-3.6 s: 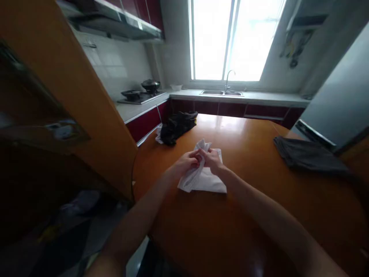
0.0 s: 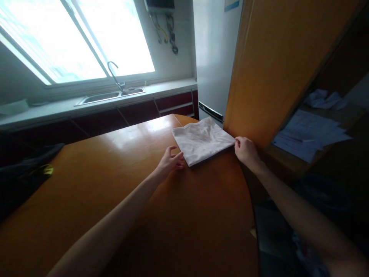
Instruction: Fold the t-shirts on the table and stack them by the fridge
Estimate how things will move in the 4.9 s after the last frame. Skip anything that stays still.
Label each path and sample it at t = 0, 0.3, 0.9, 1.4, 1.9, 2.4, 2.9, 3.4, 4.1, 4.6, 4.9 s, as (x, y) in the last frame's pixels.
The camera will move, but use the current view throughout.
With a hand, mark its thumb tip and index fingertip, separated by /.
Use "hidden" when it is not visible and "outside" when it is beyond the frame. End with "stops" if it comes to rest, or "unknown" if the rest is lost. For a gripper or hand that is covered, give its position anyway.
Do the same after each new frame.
left hand: (184, 151)/(178, 147) (193, 157)/(189, 151) (192, 159)/(190, 152) (192, 159)/(192, 152) (191, 161)/(192, 152) (189, 160)/(192, 153) (163, 156)/(167, 151) (117, 190)/(118, 179) (102, 210)/(99, 197) (71, 214)/(77, 208) outside
right hand: (237, 142)/(233, 139) (237, 151)/(236, 153) (234, 140)/(235, 140) (227, 135)/(230, 135) (193, 133)/(198, 125) (203, 124)/(209, 120) (173, 130)/(177, 124) (141, 169)/(146, 161) (125, 195)/(132, 180) stops

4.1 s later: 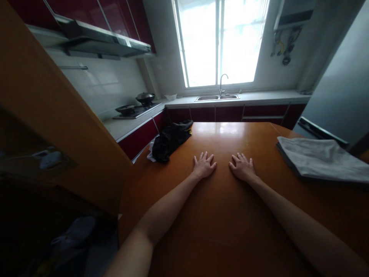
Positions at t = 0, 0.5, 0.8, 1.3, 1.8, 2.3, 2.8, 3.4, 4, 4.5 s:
black Nike t-shirt: (178, 134) (178, 134) (178, 134) (178, 134) (178, 134) (199, 147) (202, 147) (203, 148) (204, 147) (214, 148)
left hand: (217, 163)/(214, 155) (203, 156)/(205, 154) (168, 148)/(170, 145) (167, 153)/(161, 149) (178, 145)/(179, 144) (202, 151)/(204, 149) (210, 158)/(210, 155) (195, 156)/(196, 150) (223, 172)/(229, 165) (202, 156)/(203, 153)
right hand: (230, 162)/(232, 156) (230, 162)/(233, 156) (230, 162)/(233, 157) (231, 162)/(233, 156) (231, 162)/(233, 156) (231, 161)/(233, 156) (225, 162)/(221, 161) (220, 170)/(217, 171) (227, 160)/(219, 157) (259, 150)/(258, 147)

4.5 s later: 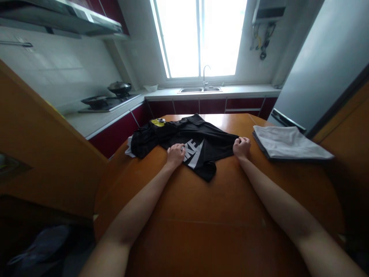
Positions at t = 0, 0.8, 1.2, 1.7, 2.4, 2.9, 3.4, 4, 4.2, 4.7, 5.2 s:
black Nike t-shirt: (197, 141) (197, 141) (201, 148) (201, 147) (197, 152) (187, 158) (185, 167) (190, 164) (190, 166) (201, 170) (200, 176)
left hand: (185, 148)/(185, 145) (184, 150)/(181, 149) (180, 145)/(179, 144) (181, 155)/(174, 156) (173, 148)/(174, 145) (163, 165)/(156, 163) (171, 148)/(170, 148) (199, 139)/(202, 135) (196, 136)/(198, 132) (187, 131)/(182, 128) (185, 128)/(181, 125)
right hand: (237, 139)/(236, 137) (222, 149)/(221, 145) (220, 145)/(218, 146) (202, 173)/(209, 166) (197, 183)/(197, 171) (214, 184)/(207, 173) (217, 184)/(214, 176) (226, 192)/(222, 177) (229, 186)/(228, 174) (228, 137)/(232, 139) (221, 126)/(225, 124)

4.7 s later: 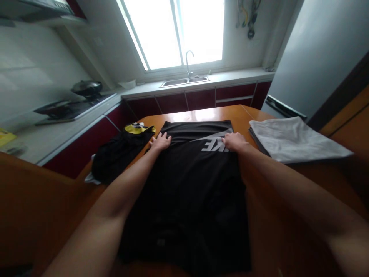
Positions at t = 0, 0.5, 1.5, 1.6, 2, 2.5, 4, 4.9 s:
black Nike t-shirt: (193, 183) (193, 188) (190, 177) (191, 177) (190, 179) (184, 179) (189, 188) (193, 191)
left hand: (171, 136)/(165, 133) (169, 132)/(164, 129) (168, 206)/(173, 188) (169, 217)/(175, 195) (169, 223)/(169, 197) unknown
right hand: (221, 139)/(226, 141) (211, 125)/(216, 121) (208, 199)/(199, 184) (209, 220)/(198, 199) (216, 218)/(209, 200) (232, 187)/(231, 184) (247, 191)/(243, 175) outside

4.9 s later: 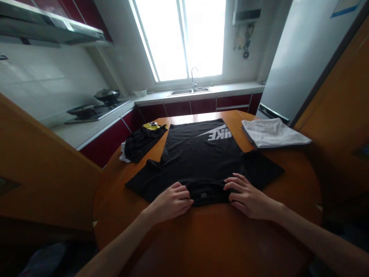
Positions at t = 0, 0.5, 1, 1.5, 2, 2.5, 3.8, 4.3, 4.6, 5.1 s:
black Nike t-shirt: (200, 158) (201, 166) (202, 166) (203, 165) (202, 167) (201, 168) (202, 169) (201, 169) (201, 166) (201, 166)
left hand: (191, 205)/(194, 208) (174, 177)/(178, 172) (160, 175)/(150, 167) (189, 224)/(195, 219) (150, 199)/(156, 190) (149, 188)/(151, 182) (178, 128)/(180, 129) (163, 127)/(167, 126) (172, 122)/(174, 120) (202, 146)/(201, 139)
right hand: (233, 207)/(229, 206) (245, 174)/(240, 170) (252, 170)/(250, 159) (235, 213)/(235, 218) (235, 201)/(232, 205) (219, 177)/(215, 177) (214, 122)/(211, 125) (232, 116)/(224, 117) (236, 110)/(229, 110) (209, 139)/(207, 136)

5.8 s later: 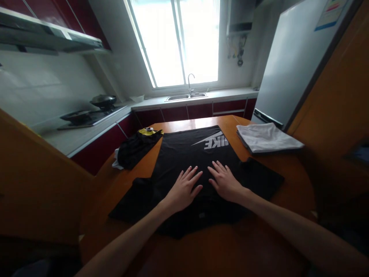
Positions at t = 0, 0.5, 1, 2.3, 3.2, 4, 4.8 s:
left hand: (202, 187)/(204, 174) (198, 232)/(201, 227) (203, 217)/(204, 220) unknown
right hand: (210, 181)/(207, 169) (226, 211)/(221, 226) (228, 213)/(223, 227) (250, 162)/(253, 165) (258, 169)/(263, 165) (257, 164)/(258, 163) (262, 165)/(255, 155)

